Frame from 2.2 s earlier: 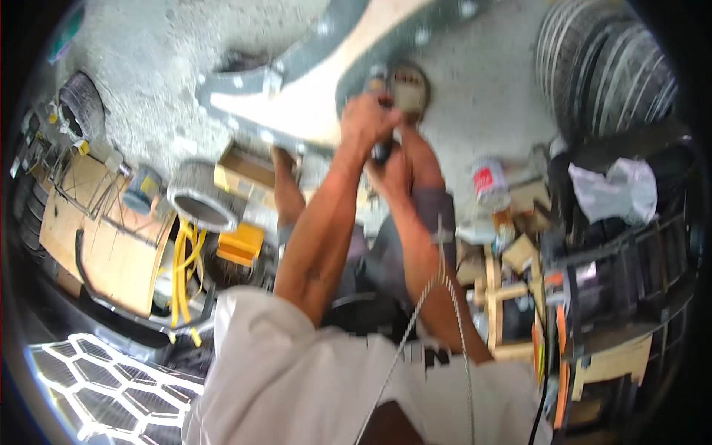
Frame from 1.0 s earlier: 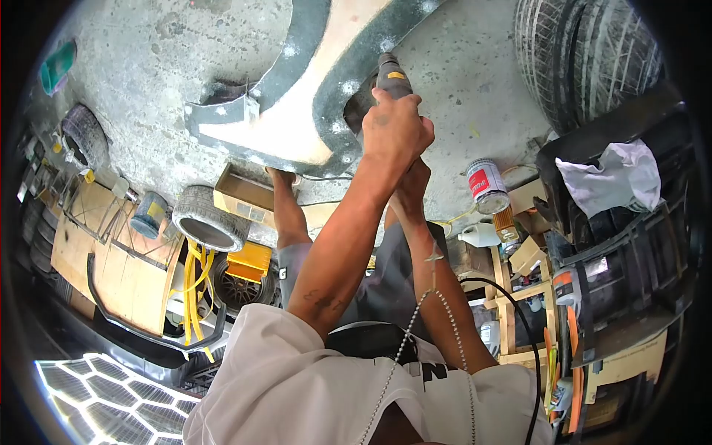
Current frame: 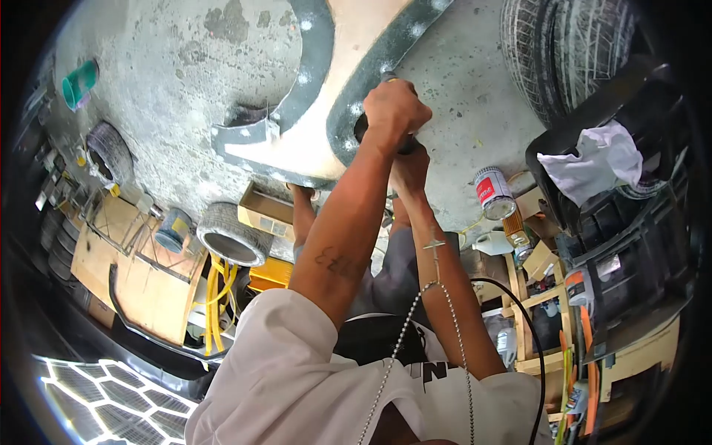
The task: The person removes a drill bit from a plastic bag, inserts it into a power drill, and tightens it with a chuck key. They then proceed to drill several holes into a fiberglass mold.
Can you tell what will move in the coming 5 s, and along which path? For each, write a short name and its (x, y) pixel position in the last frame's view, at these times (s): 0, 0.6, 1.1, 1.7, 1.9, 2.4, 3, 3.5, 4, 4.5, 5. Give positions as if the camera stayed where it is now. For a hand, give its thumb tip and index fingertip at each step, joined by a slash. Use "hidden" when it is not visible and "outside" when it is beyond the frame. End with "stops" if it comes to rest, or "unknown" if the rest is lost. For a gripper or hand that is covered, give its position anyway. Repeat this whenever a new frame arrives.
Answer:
gray and black power drill: (400, 125) (418, 122) (388, 104) (394, 94) (392, 92) (391, 97) (391, 91) (431, 62) (428, 59) (463, 62) (449, 46)
left hand: (416, 111)/(413, 104) (435, 112)/(427, 104) (401, 111)/(397, 96) (411, 104)/(405, 92) (407, 102)/(401, 92) (408, 107)/(403, 98) (407, 100)/(399, 91) (441, 93)/(444, 82) (442, 91)/(444, 79) (477, 54)/(474, 46) (478, 64)/(467, 61)
right hand: (377, 140)/(391, 143) (402, 150)/(405, 140) (373, 149)/(382, 144) (373, 145)/(382, 138) (371, 144)/(380, 138) (371, 149)/(381, 142) (378, 138)/(387, 125) (387, 111)/(406, 109) (379, 109)/(402, 105) (440, 73)/(438, 83) (430, 86)/(427, 90)

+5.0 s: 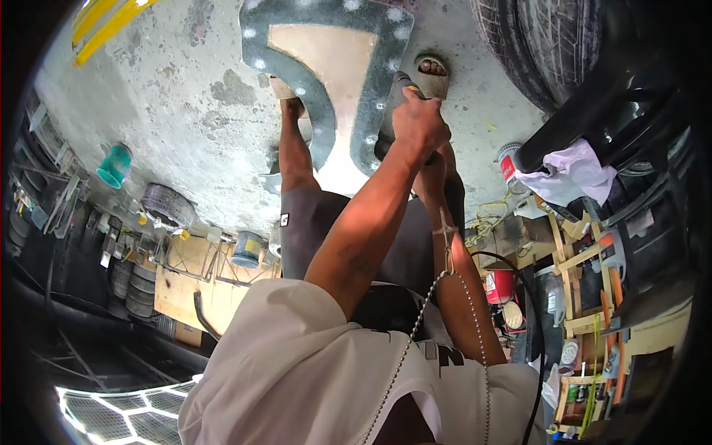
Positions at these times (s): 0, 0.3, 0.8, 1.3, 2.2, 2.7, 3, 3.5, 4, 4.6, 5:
gray and black power drill: (414, 102) (416, 99) (405, 100) (408, 100) (406, 98) (404, 99) (400, 92) (409, 63) (418, 56) (416, 57) (412, 59)
left hand: (440, 116)/(433, 110) (437, 120)/(434, 107) (423, 120)/(417, 109) (426, 119)/(422, 106) (425, 118)/(421, 106) (422, 117)/(418, 106) (415, 111)/(408, 98) (432, 101)/(433, 79) (445, 90)/(440, 77) (441, 89)/(436, 77) (438, 89)/(434, 78)
right hand: (406, 147)/(407, 146) (406, 145)/(407, 144) (391, 145)/(397, 138) (392, 145)/(399, 139) (394, 146)/(398, 141) (393, 148)/(400, 140) (388, 139)/(396, 128) (406, 121)/(420, 103) (409, 115)/(424, 93) (407, 106)/(418, 90) (407, 121)/(415, 103)

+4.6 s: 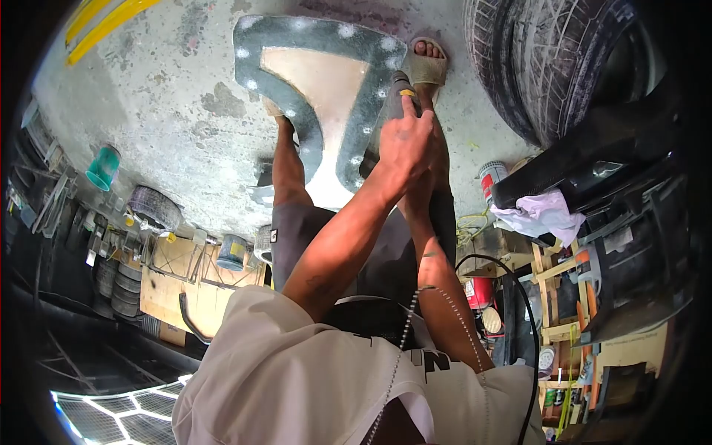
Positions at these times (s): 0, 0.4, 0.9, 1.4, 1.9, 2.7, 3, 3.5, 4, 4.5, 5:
gray and black power drill: (405, 101) (402, 102) (409, 101) (409, 100) (404, 99) (407, 97) (408, 96) (401, 94) (402, 75) (400, 71) (411, 80)
left hand: (427, 135)/(423, 122) (424, 135)/(421, 123) (426, 122)/(425, 115) (429, 123)/(423, 111) (422, 120)/(417, 110) (427, 118)/(427, 108) (429, 119)/(424, 109) (419, 105)/(410, 95) (430, 116)/(427, 103) (424, 106)/(421, 95) (437, 90)/(432, 85)
right hand: (393, 151)/(404, 133) (392, 161)/(401, 143) (388, 150)/(395, 143) (390, 154)/(393, 145) (389, 154)/(393, 142) (391, 151)/(397, 141) (392, 151)/(397, 144) (387, 136)/(393, 130) (391, 149)/(416, 115) (411, 105)/(408, 96) (396, 128)/(400, 126)

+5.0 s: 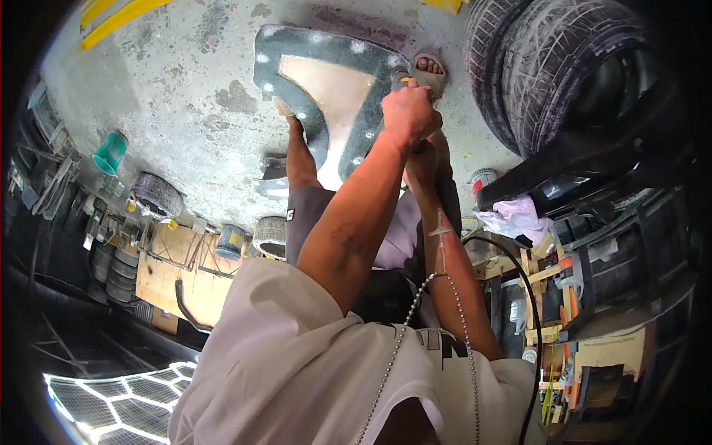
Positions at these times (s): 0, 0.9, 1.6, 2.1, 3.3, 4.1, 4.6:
gray and black power drill: (409, 100) (397, 97) (404, 93) (407, 98) (357, 79) (363, 73) (351, 71)
left hand: (430, 110)/(426, 106) (416, 109)/(405, 104) (429, 105)/(421, 99) (424, 102)/(414, 94) (383, 103)/(371, 96) (371, 69)/(369, 69) (359, 71)/(358, 70)
right hand: (395, 139)/(398, 138) (379, 141)/(391, 137) (392, 137)/(398, 131) (393, 135)/(403, 130) (358, 141)/(372, 122) (369, 127)/(375, 116) (356, 127)/(367, 113)

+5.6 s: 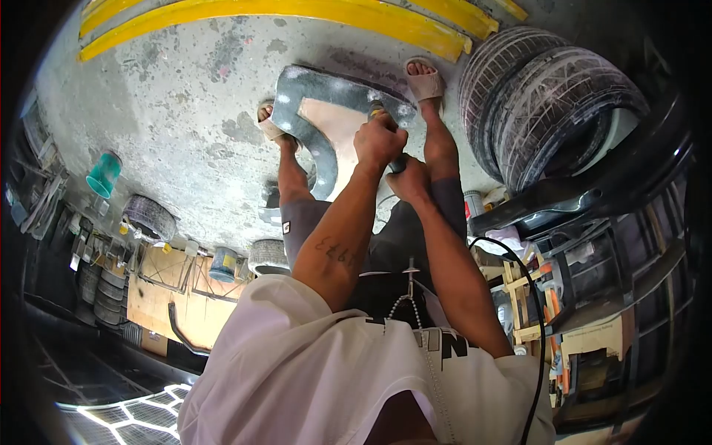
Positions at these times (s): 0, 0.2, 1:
gray and black power drill: (386, 127) (380, 125) (339, 126)
left hand: (399, 133)/(393, 130) (387, 113)/(382, 110) (351, 135)/(347, 131)
right hand: (390, 173)/(396, 164) (384, 164)/(392, 151) (352, 177)/(355, 160)

